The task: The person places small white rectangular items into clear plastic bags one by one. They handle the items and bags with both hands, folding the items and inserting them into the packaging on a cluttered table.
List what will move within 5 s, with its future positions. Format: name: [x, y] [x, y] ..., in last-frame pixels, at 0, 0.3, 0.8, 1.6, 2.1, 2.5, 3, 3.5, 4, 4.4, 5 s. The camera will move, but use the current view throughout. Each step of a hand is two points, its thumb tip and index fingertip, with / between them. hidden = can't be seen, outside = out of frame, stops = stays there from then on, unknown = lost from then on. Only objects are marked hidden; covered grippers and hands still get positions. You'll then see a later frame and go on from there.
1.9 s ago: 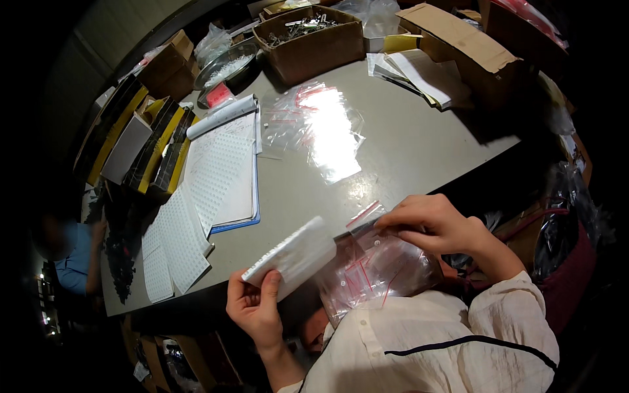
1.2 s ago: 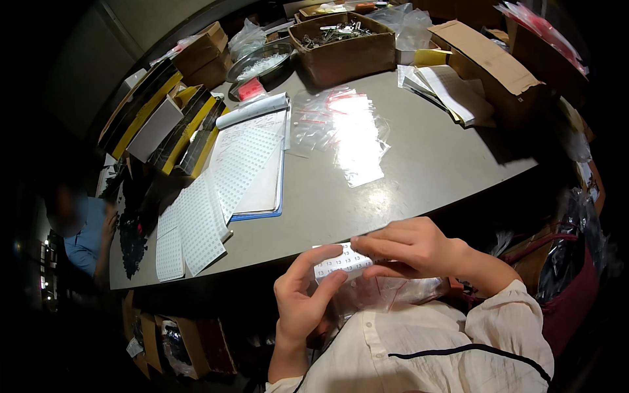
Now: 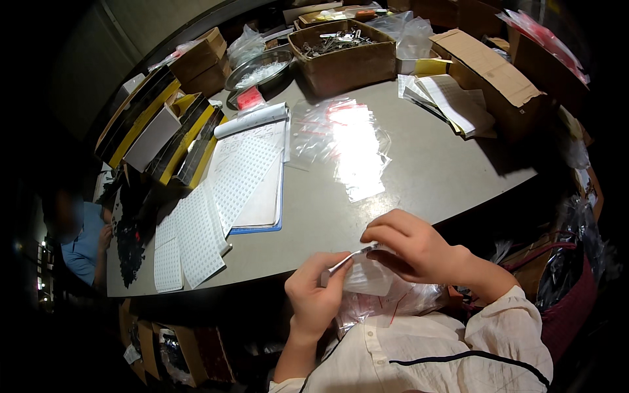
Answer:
white sheet of round number stickers: [362, 271] [359, 268] [334, 248] [317, 245] [316, 245] [316, 245] [316, 243] [325, 266] [350, 266] [341, 249] [334, 246]
small clear zip bag: [364, 183] [364, 183] [352, 184] [367, 214] [369, 231] [369, 231] hidden hidden hidden hidden hidden
small clear zip bag: hidden hidden hidden hidden [376, 198] [380, 213] [384, 223] hidden hidden hidden hidden
small clear zip bag: hidden hidden hidden hidden hidden hidden [376, 169] [388, 246] hidden hidden hidden
small clear zip bag: hidden hidden hidden hidden hidden hidden hidden hidden [353, 169] [347, 167] [381, 223]
left hand: [346, 261]/[342, 255] [345, 252]/[341, 248] [309, 227]/[308, 227] [284, 229]/[283, 231] [278, 232]/[281, 230] [276, 232]/[280, 229] [270, 226]/[286, 215] [288, 252]/[296, 249] [330, 248]/[327, 252] [306, 219]/[310, 227] [297, 224]/[304, 228]
right hand: [383, 255]/[370, 241] [375, 250]/[364, 240] [367, 174]/[371, 166] [393, 217]/[394, 202] [391, 208]/[392, 198] [403, 204]/[391, 185] [382, 168]/[375, 142] [394, 245]/[387, 218] [356, 249]/[350, 237] [367, 176]/[367, 172] [370, 162]/[373, 153]

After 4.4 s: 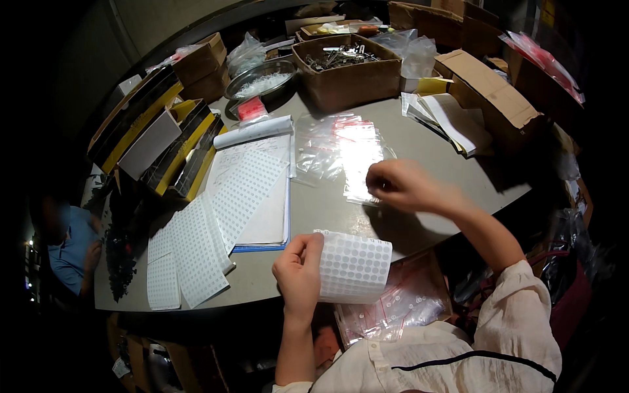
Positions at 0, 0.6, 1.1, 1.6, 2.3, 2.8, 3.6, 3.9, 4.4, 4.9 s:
white sheet of round number stickers: [352, 267] [347, 264] [337, 268] [374, 272] [358, 268] [356, 269] [342, 270] [330, 275] [344, 282] [359, 275]
small clear zip bag: [362, 186] [397, 241] [397, 241] hidden hidden hidden hidden hidden hidden hidden
small clear zip bag: hidden [362, 183] [386, 216] [386, 238] [386, 238] [386, 238] hidden hidden hidden hidden
small clear zip bag: hidden hidden hidden [374, 169] [372, 168] [382, 200] [391, 242] [391, 242] hidden hidden
small clear zip bag: hidden hidden hidden hidden hidden hidden [383, 188] [398, 194] [406, 252] hidden
left hand: [316, 237]/[319, 245] [308, 242]/[315, 247] [291, 246]/[296, 249] [338, 255]/[341, 250] [319, 237]/[324, 242] [313, 242]/[319, 243] [295, 242]/[304, 242] [281, 249]/[291, 247] [297, 275]/[299, 270] [340, 267]/[340, 258]
right hand: [377, 194]/[376, 190] [377, 180]/[380, 170] [398, 227]/[408, 191] [386, 250]/[367, 231] [381, 173]/[383, 167] [389, 191]/[394, 174] [403, 207]/[398, 195] [405, 206]/[412, 186] [390, 273]/[380, 253] [391, 262]/[381, 243]

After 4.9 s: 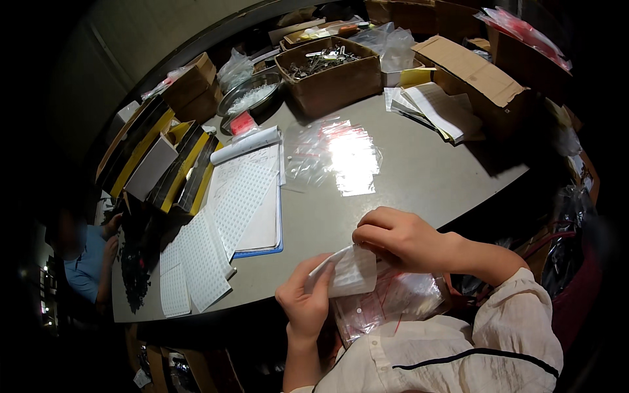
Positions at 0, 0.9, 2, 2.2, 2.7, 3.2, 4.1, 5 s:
white sheet of round number stickers: [347, 272] [326, 261] [321, 263] [320, 262] [319, 260] [319, 260] [345, 275] [357, 276]
small clear zip bag: [356, 175] [361, 171] [396, 239] [396, 239] hidden hidden hidden hidden
small clear zip bag: hidden hidden [382, 209] [384, 213] [395, 252] [395, 252] hidden hidden
left hand: [328, 266]/[327, 257] [302, 250]/[302, 245] [291, 254]/[291, 250] [291, 253]/[291, 252] [289, 254]/[289, 251] [286, 254]/[285, 251] [321, 273]/[316, 266] [351, 284]/[340, 257]
right hand: [380, 258]/[364, 240] [368, 158]/[374, 149] [398, 215]/[404, 194] [401, 215]/[413, 192] [390, 226]/[398, 206] [387, 161]/[380, 141] [375, 267]/[369, 251] [374, 285]/[360, 253]

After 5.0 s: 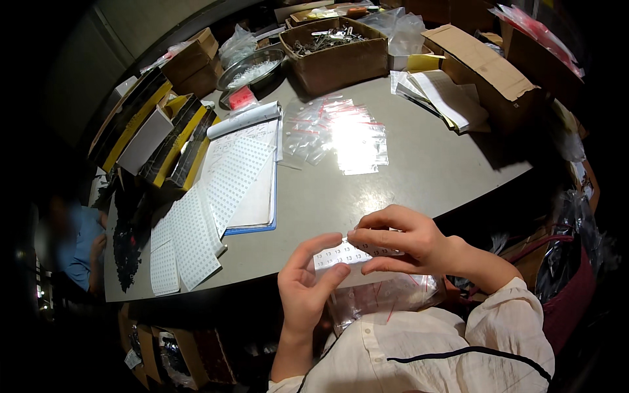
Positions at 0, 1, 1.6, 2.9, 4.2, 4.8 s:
white sheet of round number stickers: [352, 259] [352, 261] [354, 251] [328, 236] [325, 234] [322, 233]
small clear zip bag: hidden hidden [361, 156] [378, 197] [376, 216] [376, 216]
left hand: [346, 268]/[336, 238] [336, 260]/[333, 250] [337, 233]/[336, 226] [304, 217]/[301, 214] [294, 214]/[294, 216] [286, 217]/[286, 217]
right hand: [369, 270]/[357, 235] [385, 253]/[376, 243] [379, 235]/[367, 216] [392, 187]/[401, 170] [391, 204]/[378, 184] [385, 196]/[382, 182]

